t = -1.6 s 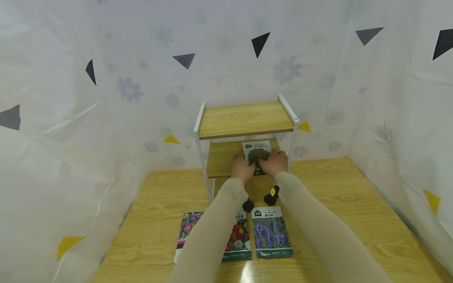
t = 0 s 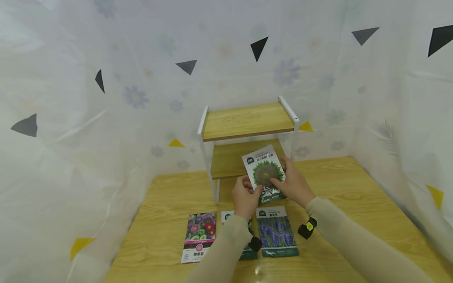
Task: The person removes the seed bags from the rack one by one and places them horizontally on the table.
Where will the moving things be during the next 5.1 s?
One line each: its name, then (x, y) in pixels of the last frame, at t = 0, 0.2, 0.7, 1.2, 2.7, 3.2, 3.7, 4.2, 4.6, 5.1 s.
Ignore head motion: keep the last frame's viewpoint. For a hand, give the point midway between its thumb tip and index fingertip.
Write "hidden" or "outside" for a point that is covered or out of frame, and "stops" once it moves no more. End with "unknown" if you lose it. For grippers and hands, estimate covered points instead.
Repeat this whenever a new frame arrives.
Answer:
white and green sunflower seed packet: (266, 174) (270, 183) (294, 191) (306, 195) (311, 219) (313, 225) stops
left hand: (258, 181) (261, 184) (278, 189) (290, 193) (303, 220) (304, 227) (309, 237) (313, 243) (316, 249) (315, 243)
right hand: (277, 168) (282, 174) (305, 184) (316, 187) (319, 209) (322, 216) (319, 222) (322, 219) stops

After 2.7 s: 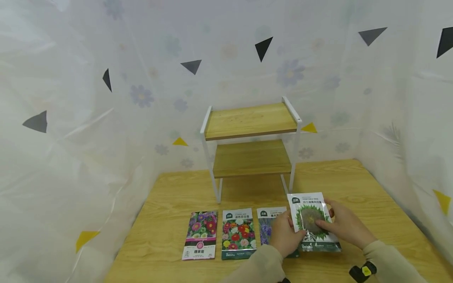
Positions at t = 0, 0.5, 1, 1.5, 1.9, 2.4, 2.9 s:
left hand: (305, 221) (305, 228) (310, 239) (314, 245) (317, 252) (316, 245) (304, 223)
right hand: (320, 211) (324, 219) (321, 224) (324, 221) stops

